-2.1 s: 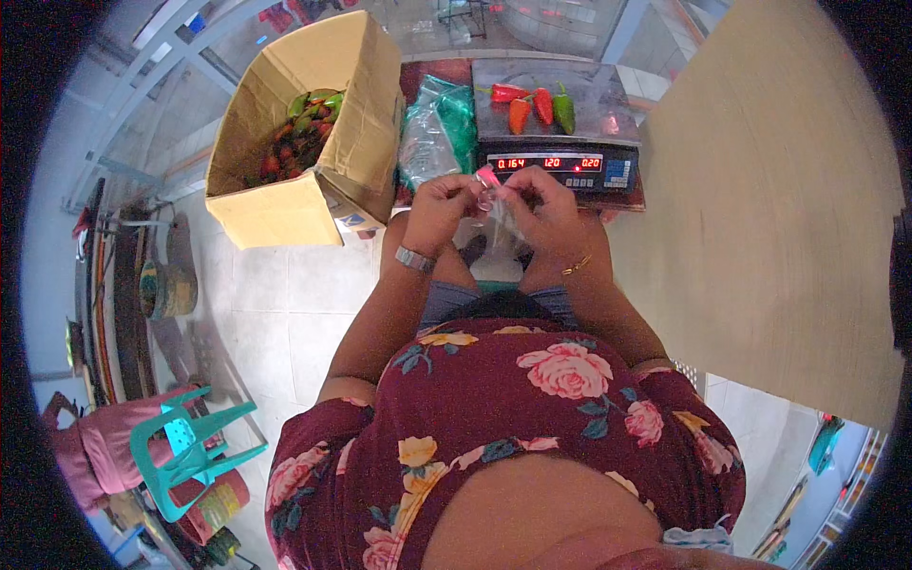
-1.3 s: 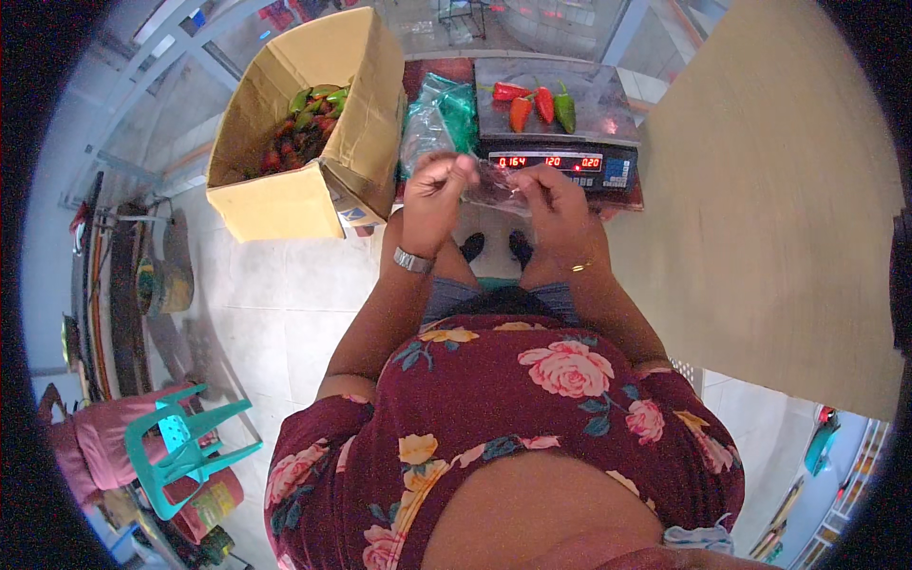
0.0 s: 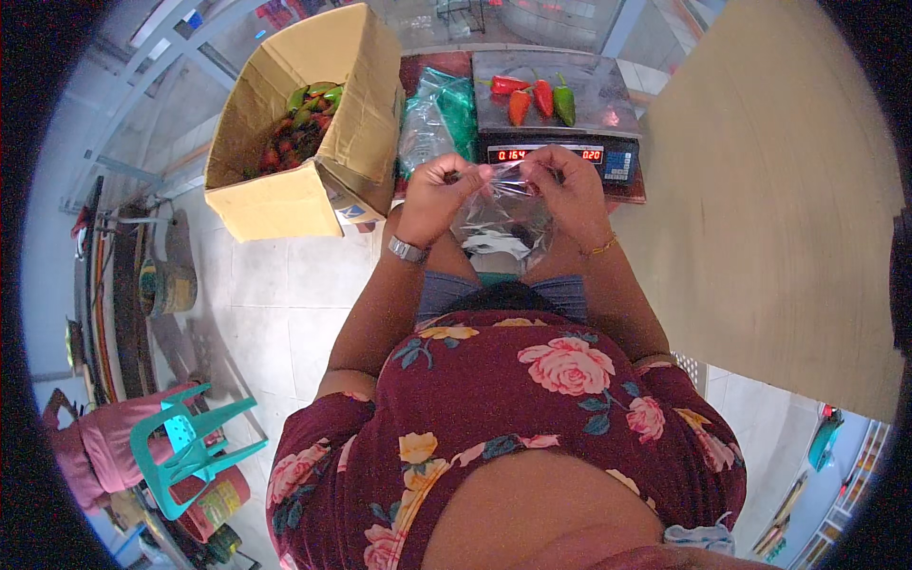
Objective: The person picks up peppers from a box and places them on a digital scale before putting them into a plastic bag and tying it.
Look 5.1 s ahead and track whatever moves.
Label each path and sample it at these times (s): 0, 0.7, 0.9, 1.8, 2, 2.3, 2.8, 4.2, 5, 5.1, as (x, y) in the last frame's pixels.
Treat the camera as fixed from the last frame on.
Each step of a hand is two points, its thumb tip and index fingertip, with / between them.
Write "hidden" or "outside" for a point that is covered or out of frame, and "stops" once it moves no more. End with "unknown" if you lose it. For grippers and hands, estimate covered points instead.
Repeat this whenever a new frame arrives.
clear plastic bag: (503, 214) (504, 195) (493, 205) (483, 184) (494, 196) (496, 184) (479, 176) (503, 174) (489, 149) (487, 149)
left hand: (483, 177)/(488, 175) (494, 194)/(485, 188) (487, 181)/(484, 177) (446, 176)/(436, 173) (469, 183)/(463, 167) (474, 188)/(472, 185) (439, 169)/(428, 162) (471, 190)/(465, 162) (451, 161)/(459, 151) (446, 156)/(454, 145)
right hand: (526, 170)/(526, 169) (494, 183)/(499, 182) (495, 178)/(499, 174) (527, 161)/(528, 159) (506, 174)/(517, 155) (513, 182)/(524, 154) (520, 171)/(520, 164) (547, 173)/(547, 157) (529, 156)/(523, 145) (526, 152)/(520, 141)

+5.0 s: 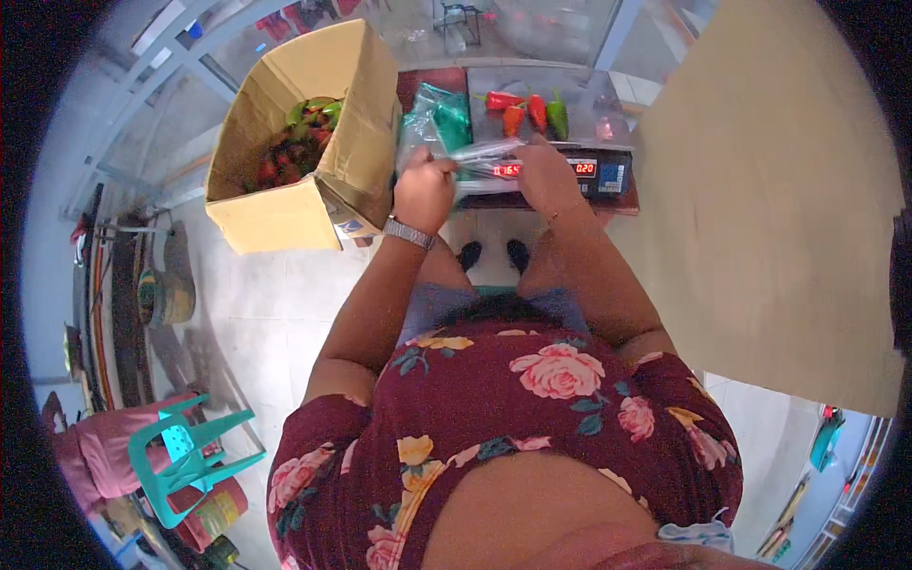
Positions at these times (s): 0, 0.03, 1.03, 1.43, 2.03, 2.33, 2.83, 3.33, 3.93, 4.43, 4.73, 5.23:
clear plastic bag: (484, 164) (482, 165) (490, 162) (465, 177) (446, 167) (452, 167) (449, 179) (448, 160) (450, 177) (447, 180) (444, 168) (443, 165)
green pepper: (557, 117) (557, 117) (493, 158) (475, 179) hidden hidden hidden hidden hidden hidden (450, 165) (451, 165)
red pepper: (537, 111) (537, 111) (537, 111) (537, 111) (537, 118) (558, 118) (451, 178) (432, 175) (440, 179) hidden hidden hidden
orange pepper: (513, 121) (513, 121) (513, 121) (513, 121) (513, 121) (513, 121) (513, 121) (514, 127) (456, 138) hidden hidden hidden
left hand: (447, 176)/(454, 167) (442, 172)/(450, 161) (467, 174)/(472, 137) (449, 171)/(456, 142) (430, 158)/(438, 136) (435, 155)/(444, 130) (458, 150)/(464, 122) (432, 153)/(439, 125) (439, 156)/(454, 130) (450, 169)/(467, 135) (429, 170)/(444, 129) (417, 174)/(431, 130)
right hand: (524, 170)/(517, 159) (520, 166)/(514, 156) (503, 161)/(503, 133) (501, 181)/(504, 173) (527, 105)/(543, 94) (556, 102)/(555, 101) (461, 167)/(468, 152) (506, 109)/(530, 95) (473, 147)/(479, 130) (436, 183)/(446, 168) (469, 134)/(467, 126) (494, 109)/(496, 89)

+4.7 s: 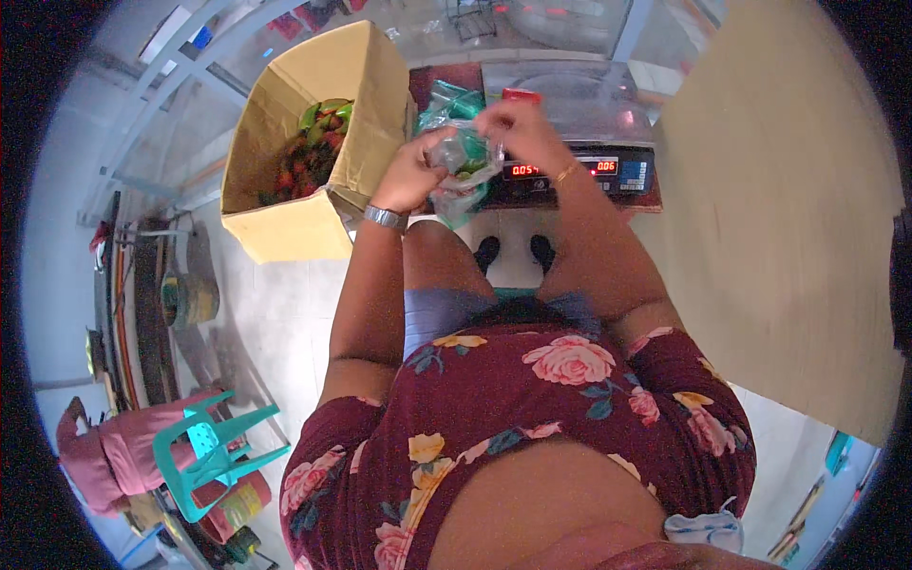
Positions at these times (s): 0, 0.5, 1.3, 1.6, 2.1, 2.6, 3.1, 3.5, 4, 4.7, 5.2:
clear plastic bag: (463, 171) (462, 168) (473, 206) (433, 240) (402, 263) (403, 282) (402, 294) (396, 308) (431, 279) (440, 236) (442, 245)
green pepper: (469, 170) (470, 171) (454, 232) (447, 258) (423, 283) (437, 310) (441, 316) (430, 334) (430, 329) (474, 285) (466, 269)
orange pepper: hidden hidden hidden hidden (416, 312) (422, 332) (423, 335) (410, 360) (434, 338) (463, 312) (457, 304)
left hand: (448, 173)/(462, 130) (435, 177)/(449, 132) (446, 202)/(469, 171) (404, 223)/(414, 207) (337, 259)/(354, 221) (335, 268)/(342, 218) (335, 288)/(345, 244) (322, 298)/(333, 270) (399, 300)/(387, 269) (469, 266)/(471, 268) (415, 230)/(441, 251)
right hand: (488, 134)/(486, 125) (514, 106)/(516, 85) (511, 210)/(506, 207) (485, 238)/(479, 232) (484, 211)/(477, 202) (477, 295)/(465, 267) (474, 317)/(469, 297) (483, 299)/(471, 250) (401, 298)/(385, 270) (402, 194)/(409, 154) (553, 40)/(546, 33)

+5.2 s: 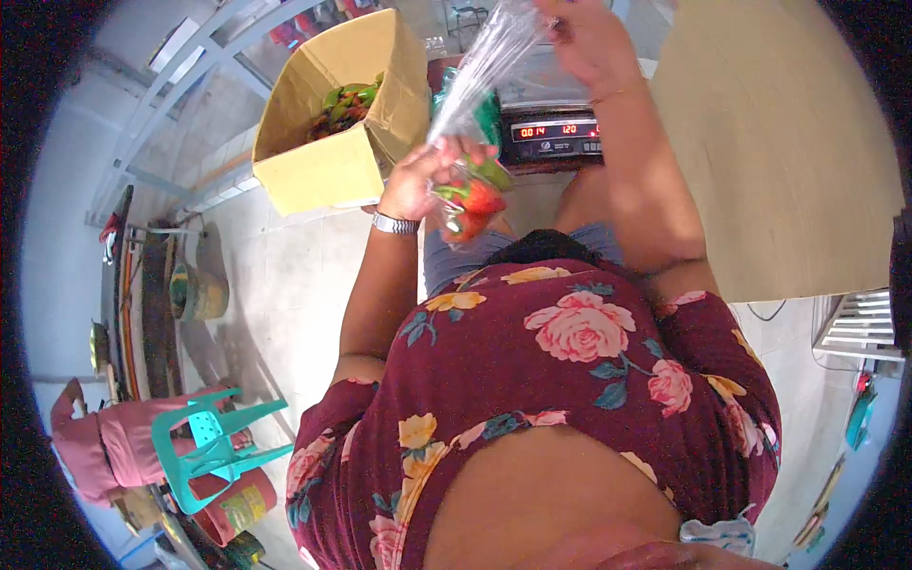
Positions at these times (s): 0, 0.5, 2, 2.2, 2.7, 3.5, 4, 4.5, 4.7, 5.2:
clear plastic bag: (467, 150) (436, 148) (474, 204) (505, 217) (473, 157) (508, 199) (519, 132) (522, 165) (520, 196) (512, 129)
green pepper: (489, 171) (479, 143) hidden (533, 200) hidden hidden (505, 151) (509, 148) (511, 146) (517, 143)
orange pepper: (482, 199) (469, 166) hidden (515, 231) (515, 216) (515, 193) (523, 138) hidden hidden hidden
left hand: (444, 139)/(465, 162) (406, 128)/(416, 140) (478, 184)/(485, 175) (512, 168)/(521, 161) (461, 128)/(463, 124) (483, 169)/(491, 160) (468, 105)/(474, 101) (481, 149)/(484, 142) (498, 159)/(503, 150) (465, 98)/(470, 97)
right hand: outside (467, 228)/(459, 215) (600, 152)/(592, 142) (580, 127)/(573, 117) (506, 155)/(512, 167) (553, 131)/(545, 121) (478, 180)/(476, 174) (535, 118)/(537, 115) (540, 119)/(535, 121) (487, 150)/(476, 168)

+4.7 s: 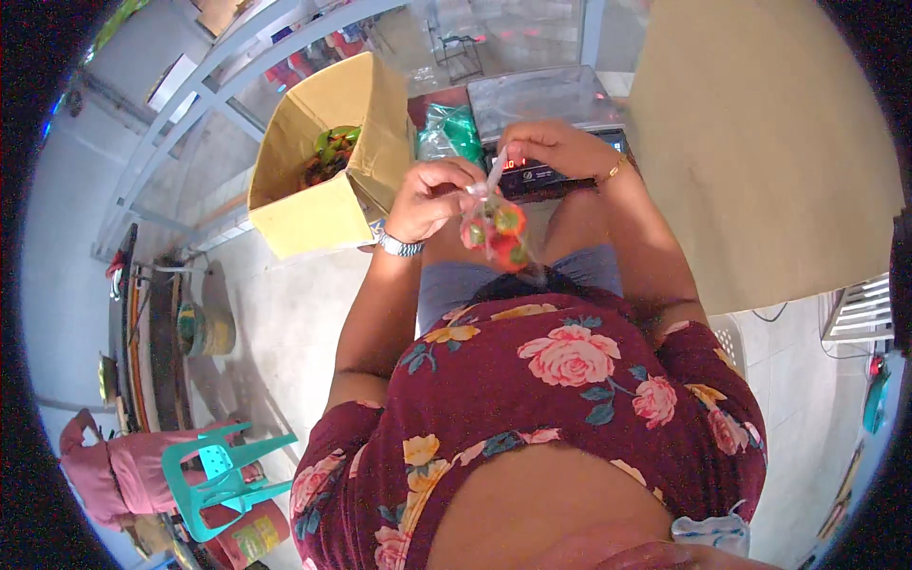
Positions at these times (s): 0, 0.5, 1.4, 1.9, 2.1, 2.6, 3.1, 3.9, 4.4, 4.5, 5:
clear plastic bag: (497, 231) (491, 163) (508, 246) (460, 162) (476, 198) (496, 199) (504, 195) (495, 200) (490, 215) (487, 225) (488, 225)
green pepper: (493, 180) (497, 176) (478, 277) (482, 224) (483, 208) (500, 218) (516, 199) (503, 217) (495, 229) (490, 242) (491, 236)
left hand: (472, 197)/(476, 189) (443, 136)/(448, 134) (469, 197)/(480, 190) (447, 146)/(455, 144) (456, 168)/(460, 161) (466, 188)/(470, 175) (494, 204)/(494, 174) (468, 192)/(491, 175) (476, 193)/(451, 167) (472, 195)/(455, 172) (473, 193)/(453, 181)
right hand: (513, 153)/(510, 154) (469, 185)/(460, 203) (504, 168)/(490, 175) (468, 178)/(460, 187) (474, 170)/(473, 173) (491, 148)/(493, 149) (502, 152)/(502, 158) (495, 177)/(499, 129) (486, 185)/(490, 151) (480, 196)/(485, 163) (486, 191)/(495, 168)

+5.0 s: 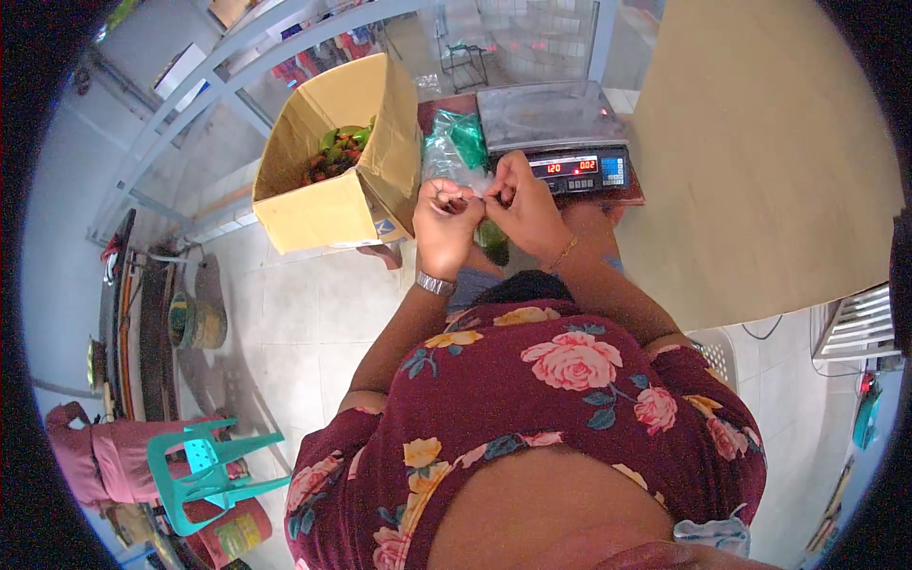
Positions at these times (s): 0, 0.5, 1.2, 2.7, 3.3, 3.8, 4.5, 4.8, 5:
clear plastic bag: (490, 231) (487, 229) (488, 243) (454, 252) (448, 252) (473, 247) (466, 255) (456, 258) (472, 248)
green pepper: (493, 242) (489, 244) (493, 253) hidden (462, 261) (487, 238) hidden hidden hidden
left hand: (478, 199)/(458, 186) (475, 203)/(449, 201) (475, 210)/(457, 200) (442, 211)/(438, 210) (435, 213)/(430, 204) (473, 230)/(476, 225) (463, 229)/(467, 221) (457, 225)/(461, 218) (461, 215)/(466, 207)
right hand: (490, 198)/(500, 176) (486, 194)/(495, 190) (484, 204)/(484, 195) (449, 225)/(447, 226) (442, 247)/(445, 242) (467, 212)/(464, 211) (461, 210)/(452, 204) (488, 226)/(477, 213) (518, 206)/(512, 201)

